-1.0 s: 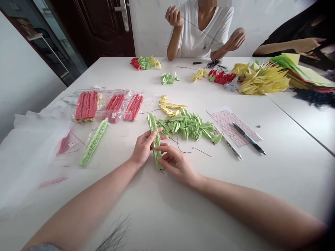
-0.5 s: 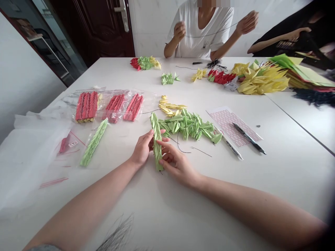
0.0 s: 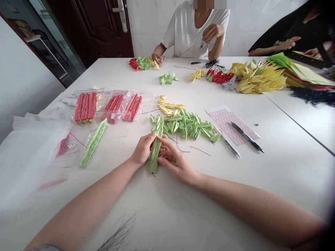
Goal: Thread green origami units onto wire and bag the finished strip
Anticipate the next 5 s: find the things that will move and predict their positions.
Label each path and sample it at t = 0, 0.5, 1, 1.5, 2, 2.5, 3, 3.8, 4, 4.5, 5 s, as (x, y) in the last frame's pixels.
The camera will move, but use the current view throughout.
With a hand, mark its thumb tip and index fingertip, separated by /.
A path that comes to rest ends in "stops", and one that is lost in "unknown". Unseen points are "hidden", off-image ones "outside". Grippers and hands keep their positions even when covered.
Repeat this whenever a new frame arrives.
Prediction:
green origami strip on wire: (156, 145) (156, 150) (157, 154) (159, 156) (152, 172) (152, 169) (150, 162) (147, 147) (146, 142) (153, 130) (152, 133)
left hand: (157, 131)/(166, 136) (160, 134)/(165, 145) (162, 143)/(166, 155) (166, 146)/(168, 158) (171, 156)/(170, 165) (174, 151)/(168, 161) (163, 134)/(164, 147) (135, 118)/(144, 126) (134, 119)/(142, 123) (155, 132)/(162, 131) (152, 129)/(158, 133)
right hand: (160, 159)/(157, 138) (160, 155)/(161, 134) (165, 149)/(164, 139) (182, 132)/(185, 141) (180, 136)/(175, 150) (182, 140)/(183, 144) (191, 147)/(190, 152) (162, 151)/(164, 151) (153, 168)/(159, 168) (157, 153)/(165, 163) (159, 156)/(162, 168)

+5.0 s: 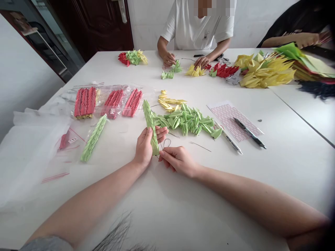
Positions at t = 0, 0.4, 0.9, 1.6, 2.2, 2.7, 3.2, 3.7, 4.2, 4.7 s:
green origami strip on wire: (151, 128) (150, 128) (151, 129) (150, 128) (150, 129) (151, 130) (161, 118) (153, 124) (155, 122) (159, 126)
left hand: (151, 125)/(158, 128) (151, 124)/(156, 129) (150, 125)/(157, 129) (150, 124)/(155, 129) (149, 125)/(155, 128) (151, 125)/(156, 130) (160, 131)/(168, 127) (166, 134)/(162, 131) (163, 130)/(162, 128) (169, 133)/(164, 133)
right hand: (159, 151)/(161, 164) (157, 158)/(160, 169) (158, 158)/(160, 170) (157, 158)/(161, 169) (158, 158)/(160, 169) (157, 158)/(159, 170) (158, 150)/(160, 164) (159, 155)/(159, 165) (161, 154)/(160, 162) (166, 155)/(163, 161)

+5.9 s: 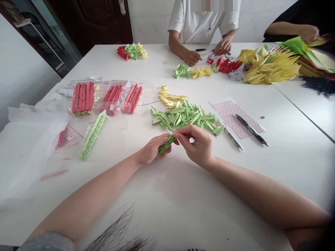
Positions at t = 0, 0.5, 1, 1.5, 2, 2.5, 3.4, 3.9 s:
green origami strip on wire: (166, 144) (169, 143) (170, 140) (174, 137) (171, 142) (161, 153) (162, 152) (159, 156)
left hand: (170, 135)/(176, 145) (174, 134)/(180, 147) (173, 137)/(176, 143) (175, 137)/(176, 144) (176, 139)/(179, 142) (174, 137)/(180, 142) (173, 137)/(178, 146) (172, 140)/(180, 151)
right hand: (175, 133)/(175, 137) (176, 130)/(175, 133) (178, 126)/(179, 129) (182, 121)/(190, 126) (178, 124)/(184, 129) (173, 132)/(179, 135) (178, 127)/(178, 125) (175, 133)/(171, 128)

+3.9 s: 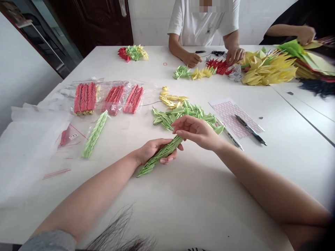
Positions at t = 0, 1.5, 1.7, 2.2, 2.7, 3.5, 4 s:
green origami strip on wire: (161, 155) (154, 142) (154, 142) (156, 144) (164, 164) (174, 170) (186, 153)
clear zip bag with green strip: (97, 136) (97, 136) (97, 136) (97, 136) (97, 136) (100, 139) (120, 158)
left hand: (173, 139)/(181, 150) (152, 119)/(157, 124) (155, 117)/(158, 124) (155, 117)/(165, 129) (168, 124)/(190, 151) (131, 147)/(125, 130) (124, 172)/(130, 161)
right hand: (176, 132)/(172, 128) (161, 162)/(155, 158) (163, 157)/(156, 154) (166, 150)/(159, 142) (178, 159)/(177, 156) (180, 175)/(175, 165) (190, 157)/(188, 150)

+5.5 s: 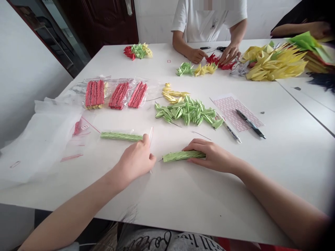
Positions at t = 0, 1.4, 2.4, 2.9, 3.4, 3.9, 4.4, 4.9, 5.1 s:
green origami strip on wire: (183, 155) (163, 151) (159, 153) (150, 151) (141, 153) (132, 155) (128, 156) stops
clear zip bag with green strip: (126, 146) (128, 149) (140, 155) (140, 159) (138, 157) (135, 158) stops
left hand: (147, 154)/(148, 147) (152, 153)/(146, 156) (138, 143)/(139, 140) (146, 155)/(145, 138) (148, 158)/(148, 139) (149, 160)/(150, 139) (148, 159)/(145, 144) (116, 163)/(117, 138) (111, 161)/(113, 138)
right hand: (189, 158)/(183, 152) (166, 156)/(160, 142) (180, 154)/(178, 149) (170, 152)/(169, 149) (159, 155)/(156, 150) (160, 152)/(155, 156) (157, 156)/(154, 147) (162, 157)/(155, 156) (164, 158)/(150, 155)

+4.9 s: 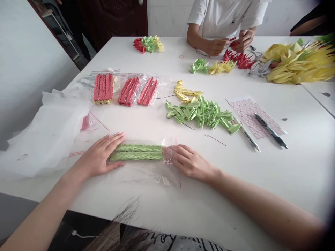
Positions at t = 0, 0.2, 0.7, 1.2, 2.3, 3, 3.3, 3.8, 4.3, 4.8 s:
green origami strip on wire: (136, 155) (136, 156) (135, 154) (141, 152) (141, 152) (112, 121) (107, 119) (102, 128) stops
clear zip bag with green strip: (143, 160) (144, 160) (142, 159) (143, 158) (143, 158) (111, 126) (105, 124) (101, 128) stops
loose bunch of strung green origami units: (202, 113) (202, 113) (202, 113) (202, 113) (202, 113) (202, 113) (202, 113) (200, 112) (204, 109) (195, 111)
left hand: (124, 163)/(126, 136) (119, 160)/(122, 136) (122, 158)/(124, 134) (139, 157)/(143, 137) (140, 157)/(144, 137) (112, 127)/(107, 118) (111, 121)/(102, 110) (183, 140)/(187, 125) (185, 139)/(186, 128) (181, 134)/(184, 129)
right hand: (174, 161)/(166, 159) (176, 162)/(161, 157) (172, 163)/(161, 159) (171, 169)/(160, 161) (168, 169)/(157, 152) (179, 152)/(173, 151) (225, 114)/(218, 112) (222, 117)/(223, 102) (245, 95)/(245, 87) (198, 116)/(191, 102)

